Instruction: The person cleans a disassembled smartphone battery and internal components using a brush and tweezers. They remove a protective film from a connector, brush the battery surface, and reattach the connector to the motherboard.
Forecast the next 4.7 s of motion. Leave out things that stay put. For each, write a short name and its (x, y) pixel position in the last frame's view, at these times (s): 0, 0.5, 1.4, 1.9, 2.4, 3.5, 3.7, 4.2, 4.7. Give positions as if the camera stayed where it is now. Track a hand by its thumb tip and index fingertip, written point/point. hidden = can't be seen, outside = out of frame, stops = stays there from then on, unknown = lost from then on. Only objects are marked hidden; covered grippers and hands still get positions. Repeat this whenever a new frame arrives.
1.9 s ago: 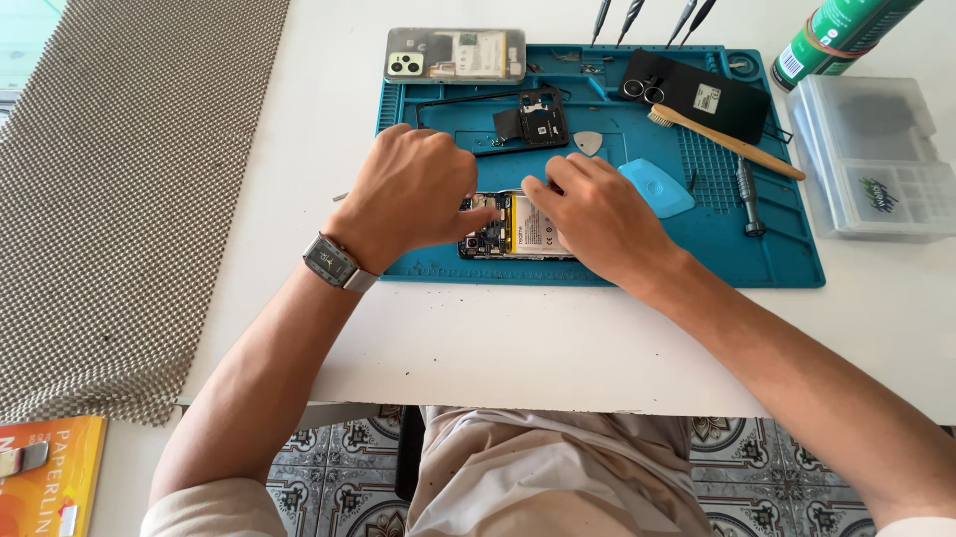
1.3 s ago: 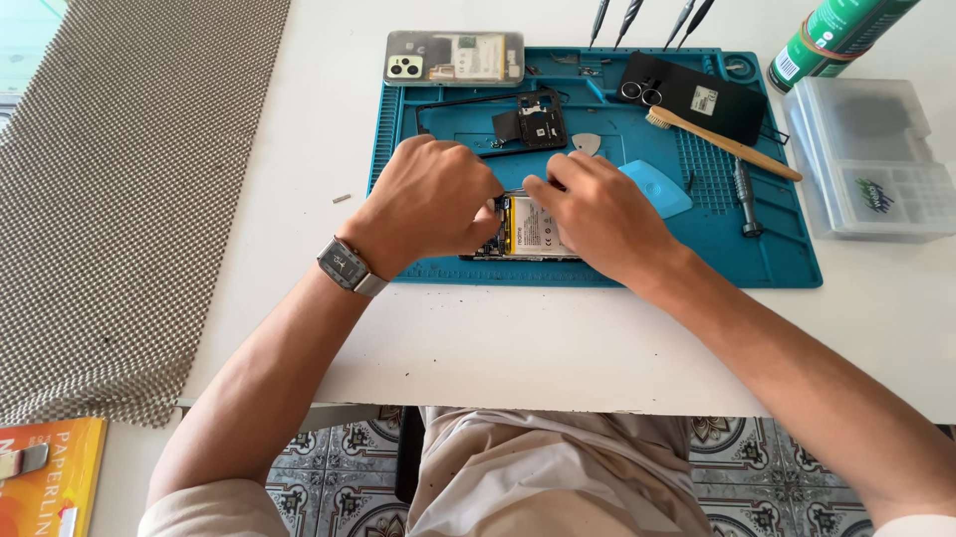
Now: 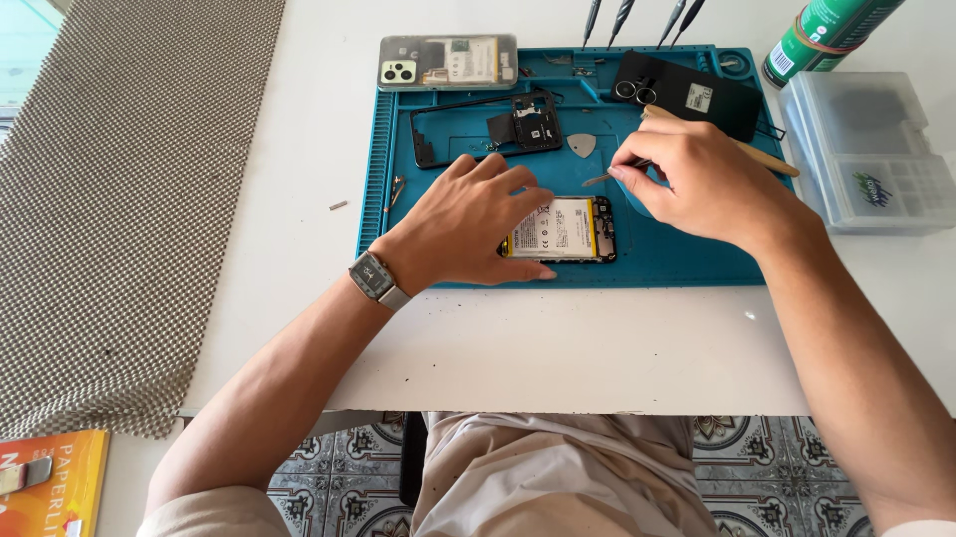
metal tweezers: (612, 173) (616, 147) (632, 186) (628, 190) (635, 189) (640, 197) stops
left hand: (547, 280)/(543, 200) (542, 270)/(563, 178) (560, 201)/(558, 195) (564, 201)/(556, 195) (564, 208)/(558, 193) stops
right hand: (618, 177)/(620, 168) (615, 154)/(623, 148) (602, 196)/(600, 193) (605, 204)/(597, 195) (613, 199)/(605, 187) (608, 205)/(603, 194) (608, 201)/(602, 194) (601, 206)/(596, 197) (594, 208)/(589, 198)

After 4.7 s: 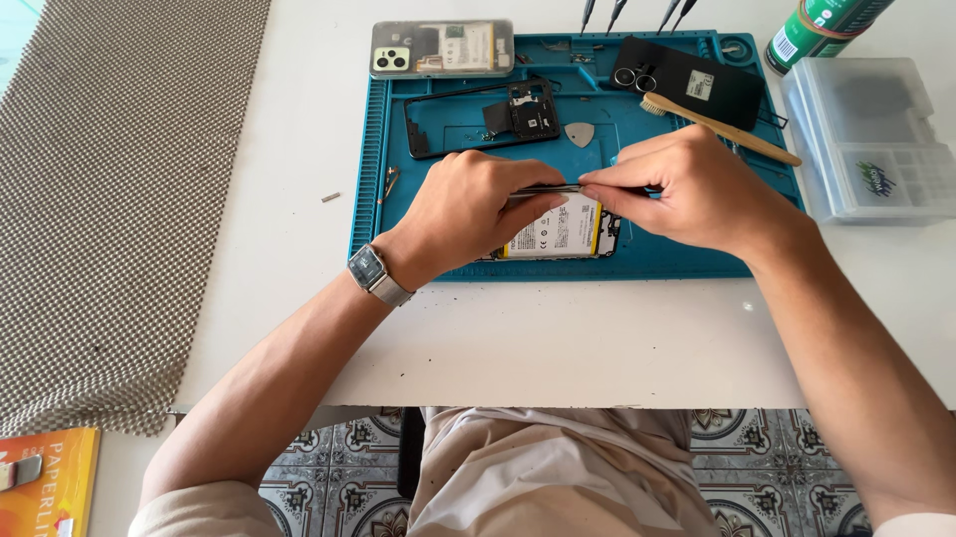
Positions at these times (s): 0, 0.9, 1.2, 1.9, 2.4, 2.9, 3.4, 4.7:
opened smartphone with exposed battery: (542, 224) (540, 216) (535, 215) (534, 218) (534, 218) (534, 218) (528, 219) (538, 191)
metal tweezers: (633, 188) (615, 151) (632, 151) (613, 152) (600, 153) (593, 156) (593, 160) hidden
left hand: (561, 204)/(557, 184) (551, 260)/(549, 175) (536, 264)/(544, 172) (486, 164)/(480, 100) (486, 234)/(475, 154) (520, 241)/(518, 207) (512, 240)/(518, 196) (502, 210)/(509, 186)
right hand: (593, 198)/(587, 188) (605, 157)/(611, 152) (631, 158)/(644, 153) (610, 145)/(605, 115) (594, 162)/(591, 143) (587, 171)/(586, 161) (591, 168)/(587, 161) (574, 165)/(568, 137)

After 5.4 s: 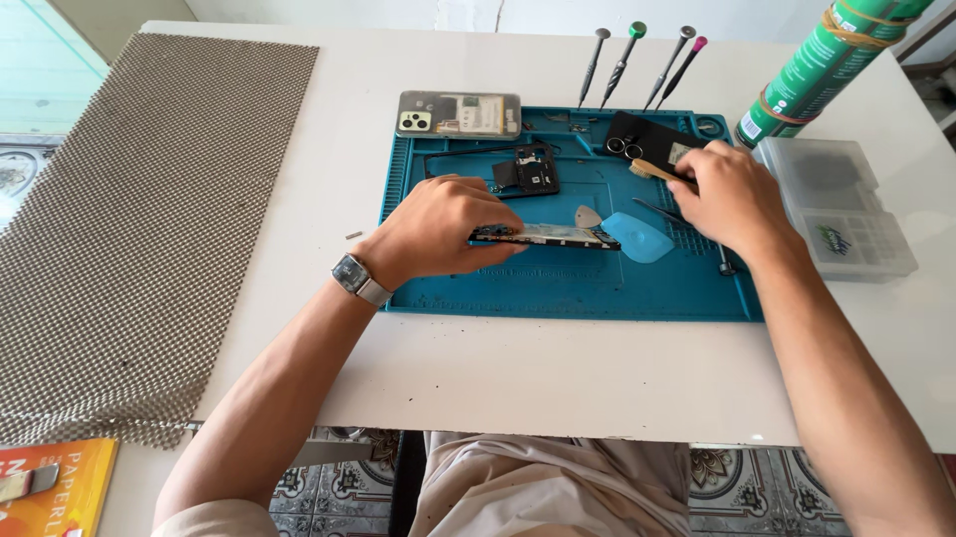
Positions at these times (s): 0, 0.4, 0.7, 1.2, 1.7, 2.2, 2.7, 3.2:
opened smartphone with exposed battery: (544, 236) (542, 236) (541, 244) (538, 253) stops
metal tweezers: (659, 212) (659, 212) (659, 212) (659, 212) (659, 212) (659, 212) (602, 186) (596, 218)
wooden toothbrush: (684, 180) (645, 182) (640, 191) (645, 191) (660, 191) (658, 191) (685, 194) (651, 186)
left hand: (514, 247)/(514, 231) (516, 252)/(519, 213) (512, 268)/(519, 224) (506, 287)/(528, 211) (508, 292)/(528, 219) (494, 309)/(521, 215) (487, 305)/(515, 204) (477, 295)/(484, 216)
right hand: (670, 183)/(681, 170) (632, 191)/(638, 181) (627, 199)/(625, 188) (630, 202)/(630, 187) (694, 196)/(699, 190) (666, 220)/(667, 210) (604, 210)/(586, 202) (641, 194)/(636, 182)

